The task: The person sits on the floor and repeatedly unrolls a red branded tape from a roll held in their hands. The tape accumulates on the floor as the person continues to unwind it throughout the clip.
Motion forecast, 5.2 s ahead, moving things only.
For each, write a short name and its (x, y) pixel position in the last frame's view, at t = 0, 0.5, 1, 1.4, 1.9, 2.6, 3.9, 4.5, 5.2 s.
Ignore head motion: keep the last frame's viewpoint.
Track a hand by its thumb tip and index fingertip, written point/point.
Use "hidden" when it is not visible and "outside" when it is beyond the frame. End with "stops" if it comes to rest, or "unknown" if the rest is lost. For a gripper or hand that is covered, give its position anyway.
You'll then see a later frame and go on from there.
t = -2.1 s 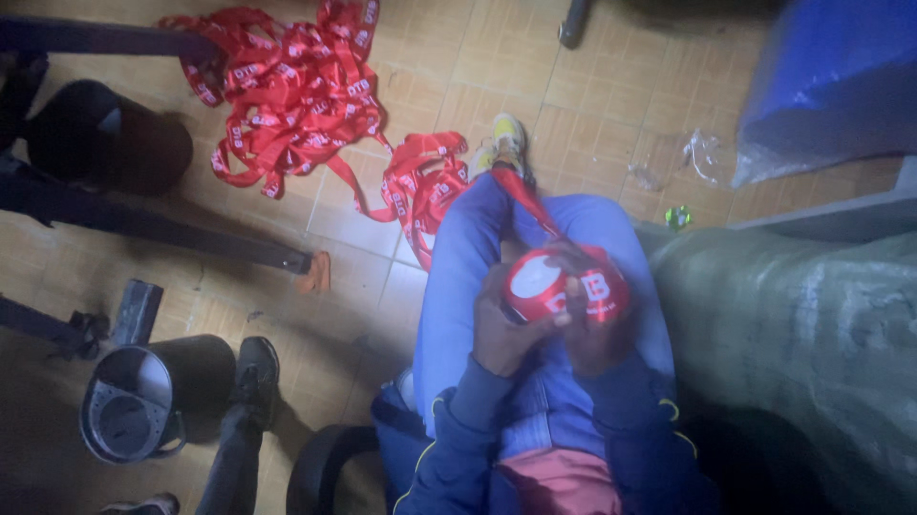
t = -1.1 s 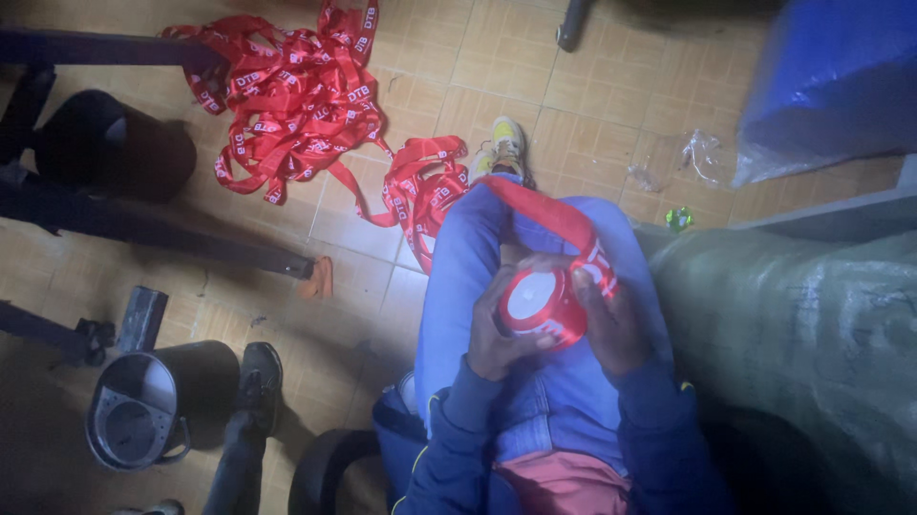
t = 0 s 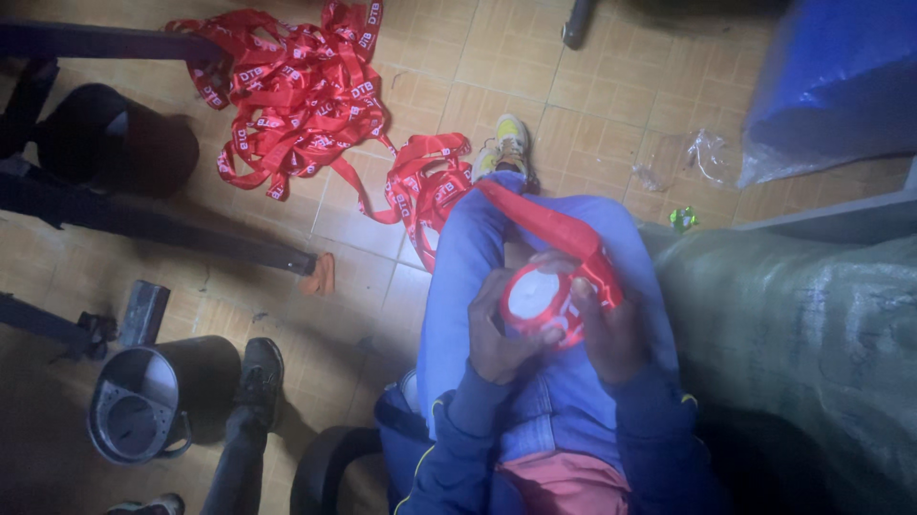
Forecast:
roll of red branded ribbon: (540, 302) (541, 292) (544, 299) (525, 299) (538, 305) (520, 297) (540, 319) (531, 305) (533, 300)
left hand: (564, 334)/(537, 281) (565, 320)/(532, 274) (540, 328)/(537, 264) (557, 314)/(521, 279) (556, 310)/(546, 266) (554, 322)/(513, 266) (561, 360)/(546, 284) (575, 341)/(533, 280) (573, 337)/(530, 279)
right hand: (571, 288)/(574, 273) (569, 286)/(569, 279) (571, 271)/(561, 283) (550, 283)/(539, 265) (570, 267)/(564, 257) (590, 333)/(584, 305) (584, 295)/(591, 285) (573, 311)/(574, 299) (575, 310)/(584, 295)

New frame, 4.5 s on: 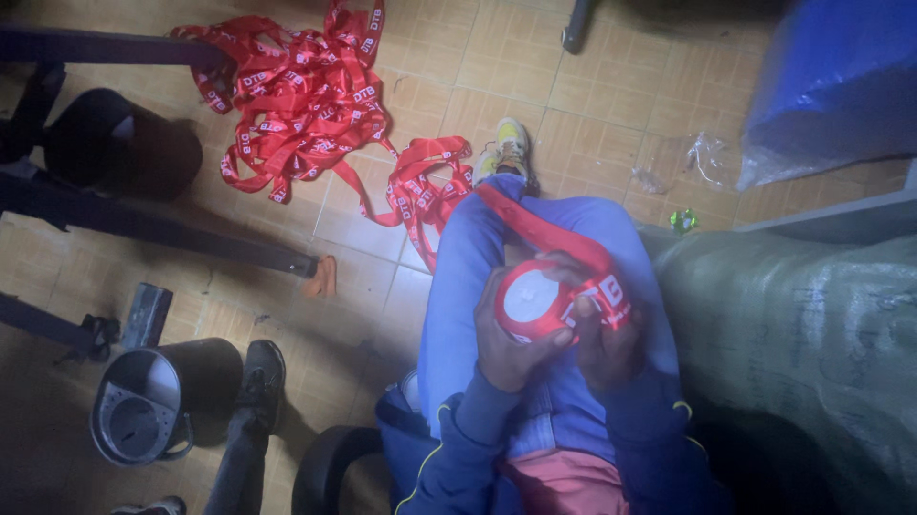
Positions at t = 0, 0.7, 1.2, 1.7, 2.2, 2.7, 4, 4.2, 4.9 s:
roll of red branded ribbon: (533, 302) (535, 297) (539, 294) (531, 305) (541, 299) (550, 302) (534, 319) (540, 300) (557, 295)
left hand: (577, 337)/(536, 277) (575, 333)/(533, 276) (582, 321)/(534, 266) (576, 330)/(522, 268) (585, 328)/(529, 269) (562, 325)/(532, 269) (546, 360)/(527, 282) (564, 335)/(531, 271) (569, 321)/(529, 267)
right hand: (575, 308)/(576, 297) (577, 308)/(586, 292) (570, 301)/(567, 277) (559, 302)/(542, 272) (565, 313)/(551, 293) (596, 286)/(588, 279) (580, 293)/(566, 289) (556, 303)/(548, 278) (588, 296)/(591, 287)

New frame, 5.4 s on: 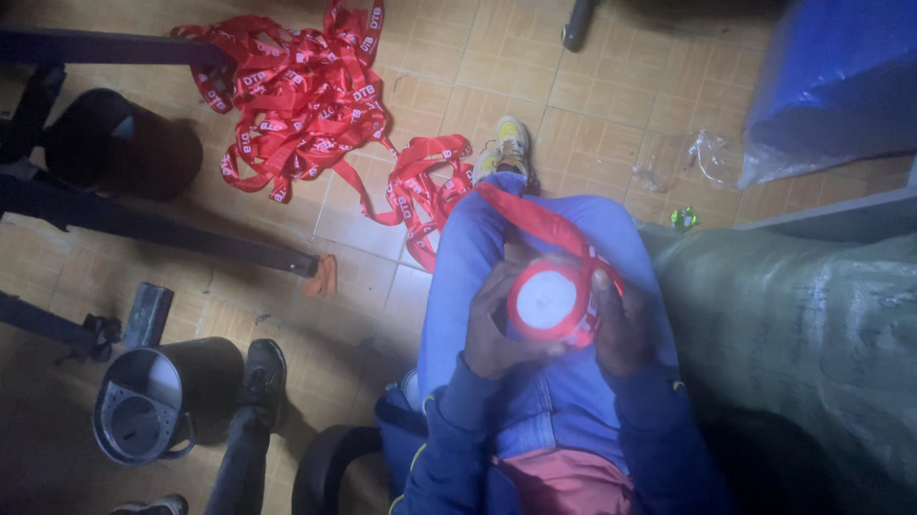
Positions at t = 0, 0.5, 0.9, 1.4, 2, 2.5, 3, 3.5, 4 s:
left hand: (569, 349)/(547, 278) (580, 346)/(541, 280) (586, 323)/(530, 264) (588, 323)/(524, 270) (586, 327)/(529, 269) (589, 342)/(549, 262) (582, 355)/(545, 276) (585, 342)/(536, 278) (587, 342)/(538, 268)
right hand: (599, 275)/(579, 273) (593, 299)/(581, 286) (613, 299)/(616, 275) (586, 300)/(562, 261) (602, 280)/(580, 266) (599, 294)/(606, 269) (595, 299)/(603, 261) (595, 283)/(588, 276) (606, 301)/(611, 270)

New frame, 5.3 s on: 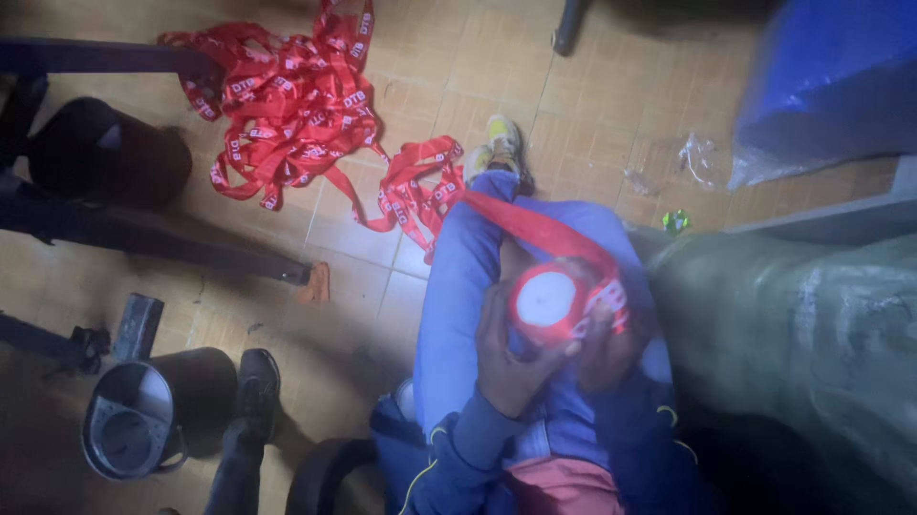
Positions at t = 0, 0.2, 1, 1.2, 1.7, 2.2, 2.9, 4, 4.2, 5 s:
roll of red branded ribbon: (547, 303) (534, 315) (525, 330) (530, 334) (532, 329) (530, 321) (530, 323) (527, 310) (534, 331) (533, 339)
left hand: (578, 338)/(531, 282) (578, 344)/(525, 284) (559, 366)/(523, 301) (553, 363)/(533, 293) (567, 368)/(533, 298) (564, 358)/(525, 301) (568, 365)/(528, 294) (572, 340)/(526, 287) (578, 361)/(536, 302) (574, 347)/(529, 285)
right hand: (602, 299)/(616, 273) (590, 322)/(603, 287) (552, 313)/(548, 294) (577, 327)/(577, 312) (581, 302)/(580, 282) (572, 310)/(584, 287) (576, 315)/(578, 299) (581, 308)/(572, 330) (584, 297)/(567, 312) (585, 319)/(578, 309)

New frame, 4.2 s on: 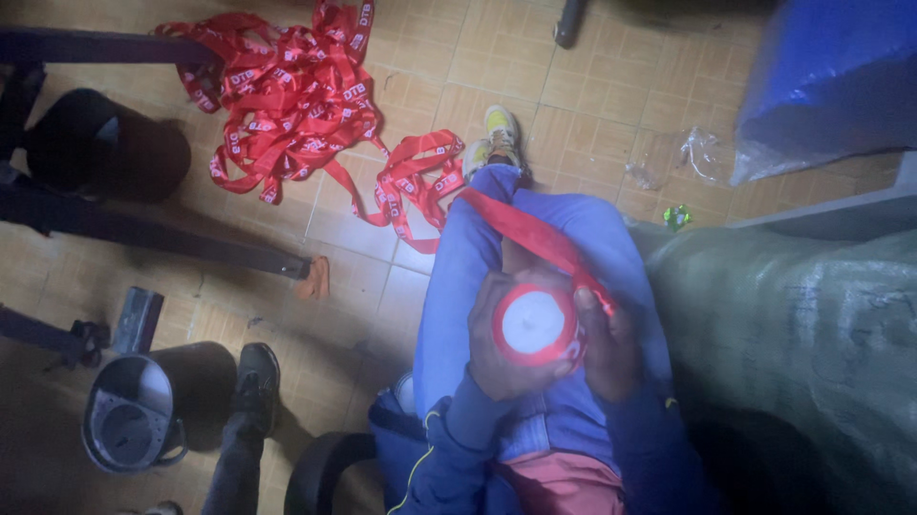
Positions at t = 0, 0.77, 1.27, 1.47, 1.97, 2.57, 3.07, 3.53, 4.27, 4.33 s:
roll of red branded ribbon: (534, 323) (534, 331) (525, 323) (523, 321) (522, 308) (530, 315) (532, 307) (542, 318) (564, 311) (570, 303)
left hand: (579, 353)/(536, 294) (575, 339)/(530, 277) (565, 357)/(526, 292) (564, 345)/(540, 292) (562, 327)/(520, 280) (578, 339)/(524, 284) (571, 334)/(527, 285) (559, 341)/(528, 275) (576, 346)/(538, 282) (570, 336)/(529, 282)
right hand: (586, 289)/(568, 304) (586, 312)/(579, 302) (570, 308)/(574, 294) (571, 307)/(577, 296) (581, 324)/(595, 312) (580, 306)/(575, 318) (572, 301)/(544, 280) (588, 299)/(585, 283) (600, 286)/(599, 269) (624, 291)/(629, 273)

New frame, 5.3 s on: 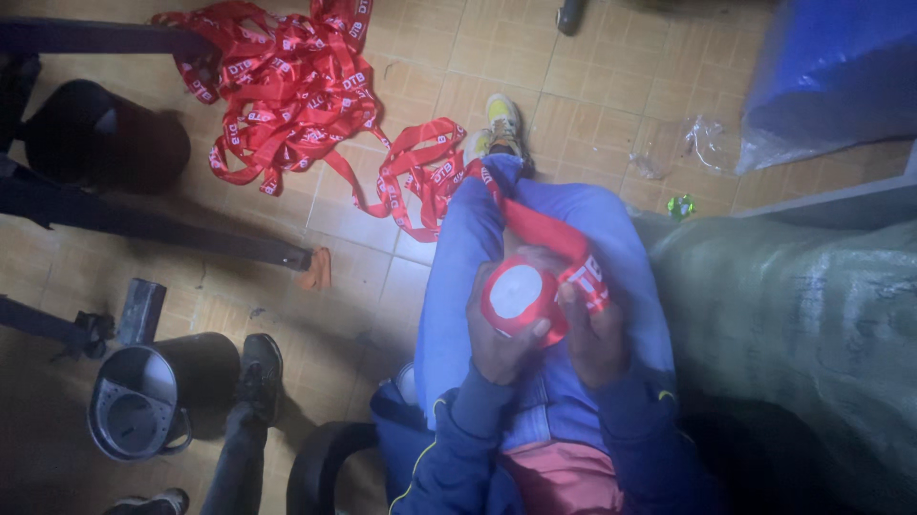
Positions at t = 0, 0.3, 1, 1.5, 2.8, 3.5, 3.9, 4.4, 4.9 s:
roll of red branded ribbon: (521, 299) (528, 297) (524, 296) (535, 305) (532, 312) (547, 302) (534, 303) (528, 298) (526, 291)
left hand: (553, 326)/(525, 272) (539, 318)/(514, 251) (566, 319)/(501, 258) (561, 340)/(494, 250) (551, 343)/(542, 277) (551, 330)/(538, 273) (553, 337)/(534, 276) (550, 323)/(529, 269) (556, 316)/(526, 269)
right hand: (586, 314)/(586, 296) (572, 292)/(559, 289) (556, 290)/(572, 248) (585, 292)/(571, 283) (566, 287)/(569, 271) (599, 271)/(598, 261) (578, 296)/(590, 278) (570, 277)/(569, 264) (578, 292)/(595, 277)

